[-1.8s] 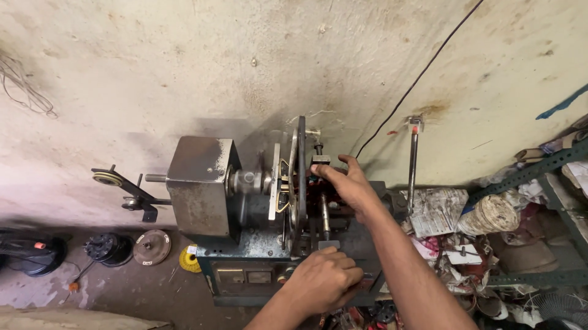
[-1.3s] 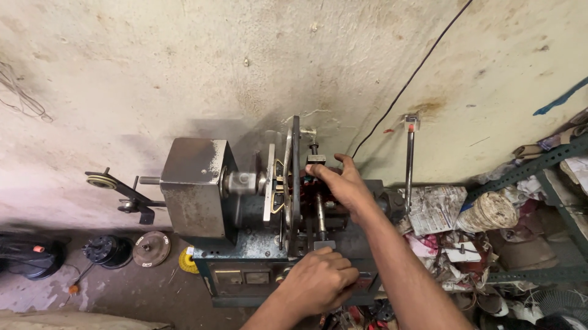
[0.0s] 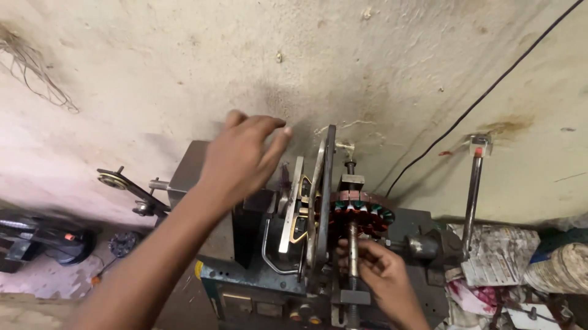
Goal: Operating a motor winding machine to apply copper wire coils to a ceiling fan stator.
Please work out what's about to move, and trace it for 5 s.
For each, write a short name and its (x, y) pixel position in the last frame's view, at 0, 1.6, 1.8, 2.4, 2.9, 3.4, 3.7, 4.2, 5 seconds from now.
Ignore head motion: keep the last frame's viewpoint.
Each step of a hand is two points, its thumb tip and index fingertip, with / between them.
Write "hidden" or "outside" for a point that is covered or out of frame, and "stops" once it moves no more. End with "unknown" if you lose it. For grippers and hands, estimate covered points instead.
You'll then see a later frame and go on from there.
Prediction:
steel lever with orange tip: (473, 199) (473, 199) (470, 203) (485, 304) (483, 304) (511, 245) (517, 235) (522, 235) (467, 199)
left hand: (290, 135)/(276, 138) (389, 210)/(389, 203) (391, 210)/(388, 202) (391, 207)/(389, 199) (372, 197)/(384, 194) (360, 200)/(378, 196) (391, 204)/(384, 188) (380, 195)/(364, 191) (382, 199)/(379, 185)
right hand: (351, 263)/(347, 244) (428, 231)/(415, 227) (476, 145)/(497, 146) outside outside (550, 237)/(567, 227) (533, 218)/(568, 215) (524, 204)/(561, 210) (461, 162)/(497, 156)

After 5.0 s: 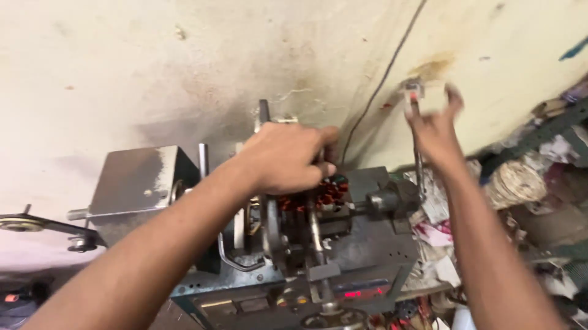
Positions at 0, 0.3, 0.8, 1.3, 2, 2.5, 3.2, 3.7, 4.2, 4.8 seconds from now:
copper-wound ceiling fan stator: (311, 191) (321, 203) (315, 195) (306, 185) (314, 188) (313, 190) (310, 185) (313, 189) (303, 186) (317, 201)
winding spindle with bent flyer arm: (211, 202) (211, 202) (211, 202) (196, 195) (202, 197) (204, 196) (202, 202) stops
left hand: (328, 172)/(323, 158) (333, 179)/(342, 150) unknown
right hand: (404, 116)/(437, 101) (320, 222)/(315, 203) (297, 228)/(299, 214) (296, 221)/(294, 207) (302, 220)/(307, 220) (308, 214)/(311, 215) (304, 209)/(307, 212) (299, 219)/(300, 213) (293, 215)/(293, 213) (317, 191)/(326, 155)

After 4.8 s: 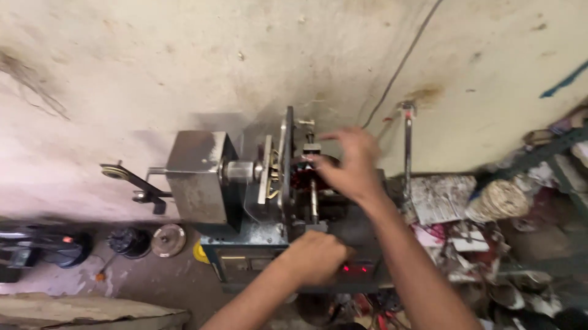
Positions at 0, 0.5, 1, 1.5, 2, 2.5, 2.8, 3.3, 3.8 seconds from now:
right hand: (319, 166)/(327, 142) (285, 181)/(292, 161) (285, 180)/(293, 165) (286, 181)/(295, 162) (288, 178)/(297, 159) (293, 177)/(299, 159) (292, 176)/(298, 158) (295, 172)/(301, 155) (293, 177)/(297, 158)

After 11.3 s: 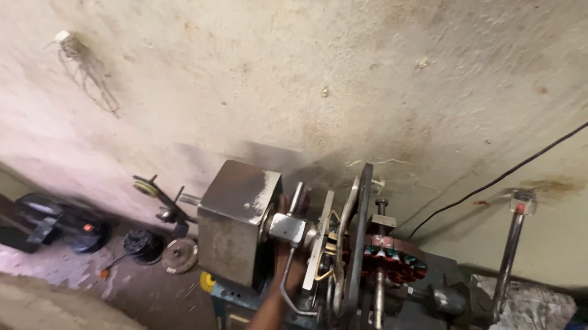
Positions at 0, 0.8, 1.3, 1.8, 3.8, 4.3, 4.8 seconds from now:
copper-wound ceiling fan stator: (388, 258) (388, 258) (389, 255) (398, 245) (413, 252) (419, 244) (425, 244)
winding spindle with bent flyer arm: (288, 229) (294, 222) (302, 223) (308, 218) (294, 218) stops
left hand: (305, 244)/(289, 217) (296, 193)/(292, 170) (294, 151)/(308, 130) (305, 191)/(301, 153) (438, 257)/(427, 250) (426, 255)/(419, 242) (423, 252)/(413, 244)

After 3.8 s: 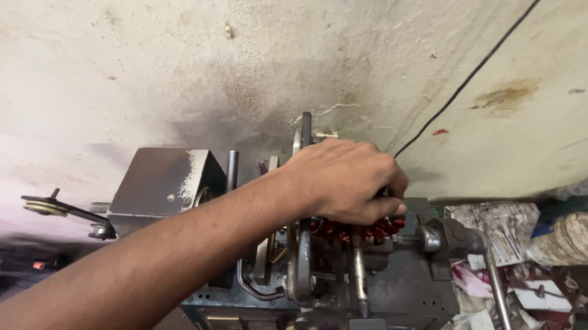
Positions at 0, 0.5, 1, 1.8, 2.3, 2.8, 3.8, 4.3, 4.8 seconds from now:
copper-wound ceiling fan stator: (358, 218) (360, 209) (367, 206) (351, 217) (350, 223) (354, 214) (357, 210) (360, 219) (354, 217)
winding spindle with bent flyer arm: (230, 209) (230, 209) (230, 209) (236, 216) (235, 220) (237, 210) (231, 204) stops
left hand: (396, 214)/(385, 208) (382, 214)/(374, 201) (380, 212)/(369, 205) (272, 138)/(264, 135) (225, 245)/(211, 209) (216, 246)/(216, 191) unknown

